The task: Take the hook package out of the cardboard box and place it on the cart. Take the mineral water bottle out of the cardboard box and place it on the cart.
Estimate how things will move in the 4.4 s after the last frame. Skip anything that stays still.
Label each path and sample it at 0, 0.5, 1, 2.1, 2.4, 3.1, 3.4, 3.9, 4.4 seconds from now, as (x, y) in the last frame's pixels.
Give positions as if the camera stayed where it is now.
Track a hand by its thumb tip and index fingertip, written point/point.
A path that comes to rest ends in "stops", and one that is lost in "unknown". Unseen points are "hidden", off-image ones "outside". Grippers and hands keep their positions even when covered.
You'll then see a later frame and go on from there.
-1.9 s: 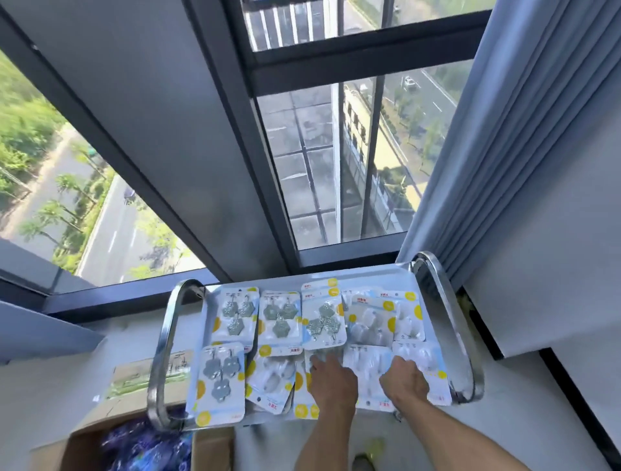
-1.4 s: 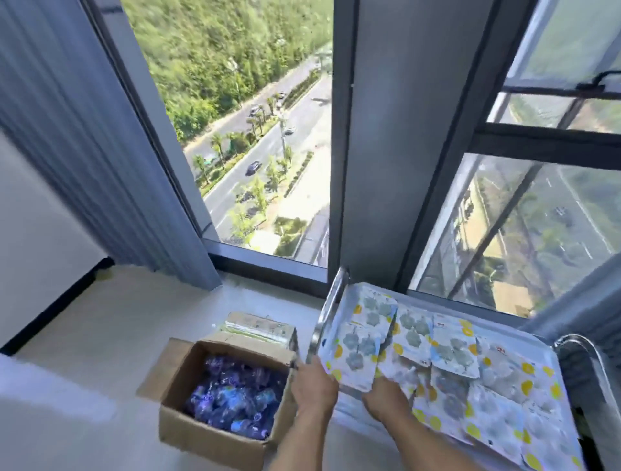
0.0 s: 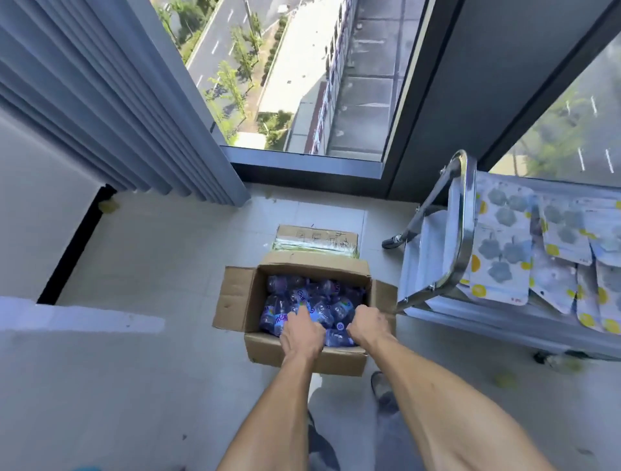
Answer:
left hand: (312, 323)/(307, 318) (306, 354)/(303, 343) (312, 352)/(308, 352) (302, 331)/(298, 329) (302, 333)/(297, 331) (302, 329)/(297, 326) (303, 329)/(298, 330) (311, 331)/(301, 320) (315, 329)/(300, 318)
right hand: (359, 326)/(357, 324) (331, 350)/(334, 342) (330, 351)/(330, 349) (328, 343)/(332, 343) (327, 344)/(331, 347) (328, 340)/(334, 339) (327, 339)/(334, 340) (334, 326)/(347, 314) (346, 333)/(353, 324)

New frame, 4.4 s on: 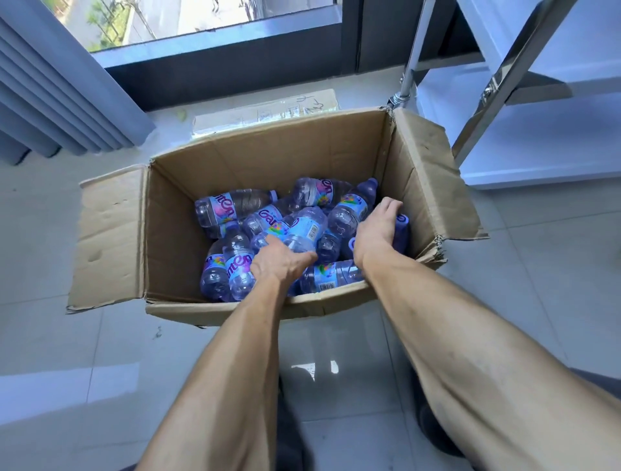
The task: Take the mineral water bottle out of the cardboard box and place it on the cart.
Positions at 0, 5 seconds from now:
clear Ganten water bottle: (302, 236) outside

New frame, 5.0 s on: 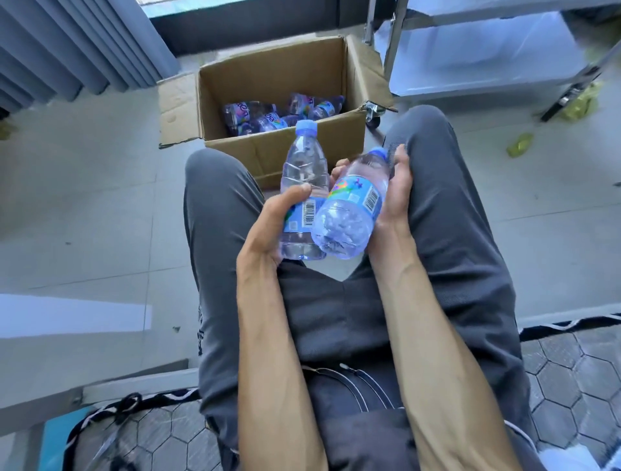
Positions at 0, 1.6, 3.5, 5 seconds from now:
clear Ganten water bottle: (304, 194) (311, 201) outside outside
clear Ganten water bottle: (353, 204) (364, 212) outside outside
left hand: (315, 190)/(330, 193) (314, 183)/(335, 187) outside outside
right hand: (385, 148)/(354, 171) (370, 160)/(352, 173) outside outside

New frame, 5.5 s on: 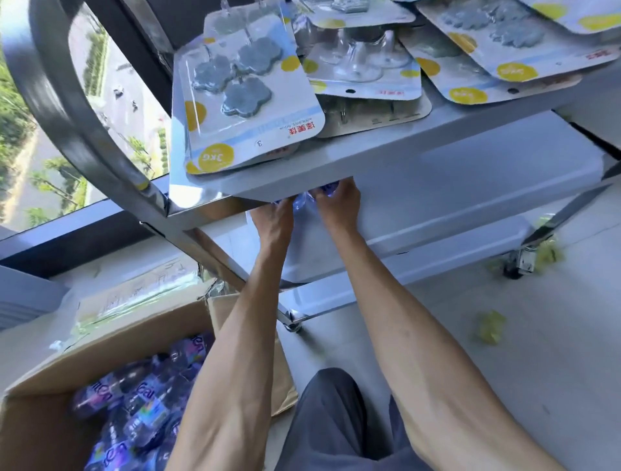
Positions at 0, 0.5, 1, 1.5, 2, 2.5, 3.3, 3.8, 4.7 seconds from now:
clear Ganten water bottle: (288, 202) (291, 200) (272, 180) stops
clear Ganten water bottle: (325, 190) (319, 191) (311, 171) stops
clear Ganten water bottle: (211, 375) (211, 375) (211, 375) (211, 375) (208, 366) (216, 362) (167, 390) (373, 464) (368, 456)
left hand: (293, 189)/(288, 194) (287, 190)/(284, 198) (270, 254)/(279, 243) (163, 353)/(156, 339) (158, 410)/(149, 402) (175, 400)/(152, 392) (145, 398)/(174, 402) outside/(382, 468) (349, 442)/(383, 460)
right hand: (308, 188)/(326, 183) (314, 191)/(322, 181) (319, 260)/(313, 240) (229, 322)/(218, 316) (197, 383)/(218, 373) (195, 362)/(233, 358) (169, 438)/(176, 389) outside/(368, 409) (361, 441)/(361, 438)

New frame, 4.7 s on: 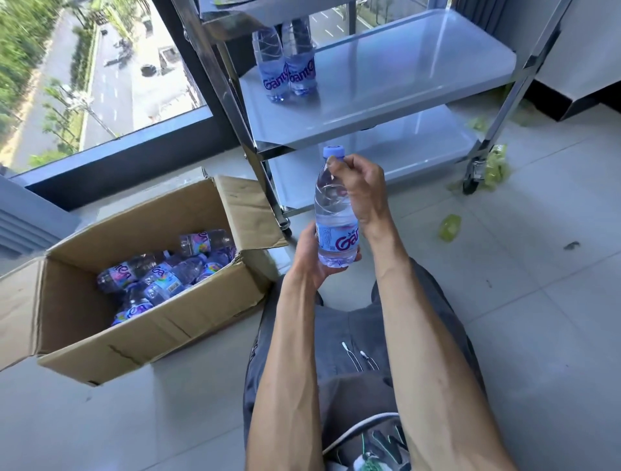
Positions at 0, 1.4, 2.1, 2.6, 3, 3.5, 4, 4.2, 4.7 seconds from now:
clear Ganten water bottle: (336, 209) (279, 80) stops
clear Ganten water bottle: (227, 274) (227, 274) (227, 274) (227, 274) (229, 277) (212, 261) (206, 227) (265, 211) (349, 219)
left hand: (324, 220)/(348, 228) (291, 96)/(276, 81) (273, 113)/(274, 105) (186, 227)/(190, 224) (221, 269)/(218, 279) (209, 248)/(205, 256) (206, 201)/(205, 199) (239, 179)/(242, 181) (342, 215)/(359, 235)
right hand: (327, 160)/(329, 180) (331, 153)/(330, 148) (323, 155)/(322, 151) (219, 195)/(213, 193) (222, 249)/(231, 246) (207, 234)/(202, 228) (246, 186)/(243, 186) (273, 170)/(266, 197) (355, 186)/(344, 203)

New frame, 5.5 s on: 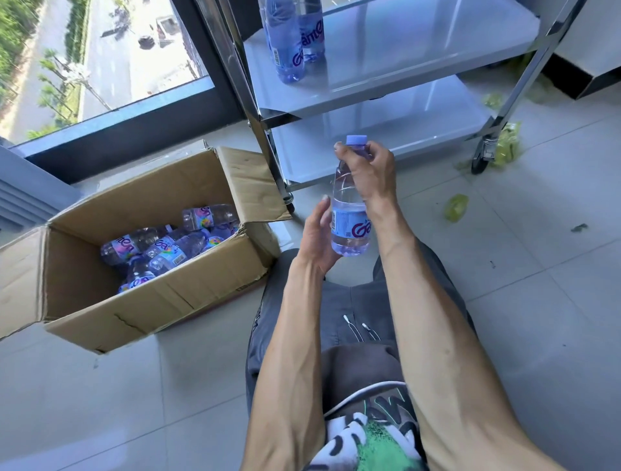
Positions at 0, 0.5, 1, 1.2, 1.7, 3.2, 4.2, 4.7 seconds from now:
clear Ganten water bottle: (351, 198) (353, 190) (354, 114) (335, 44) (313, 28) stops
clear Ganten water bottle: (214, 247) (214, 247) (214, 247) (214, 247) (214, 247) hidden (215, 241) (190, 190)
left hand: (336, 200)/(358, 211) (339, 195)/(355, 208) (363, 156)/(353, 142) (340, 106)/(339, 98) (295, 52)/(272, 40) (201, 166)/(206, 159) (207, 225)/(202, 247) (178, 193)/(191, 199)
right hand: (338, 145)/(344, 159) (340, 144)/(354, 152) (341, 84)/(347, 71) (317, 62)/(338, 39) (296, 30)/(325, 3) (265, 136)/(256, 132) (216, 213)/(215, 208) (221, 174)/(219, 164)

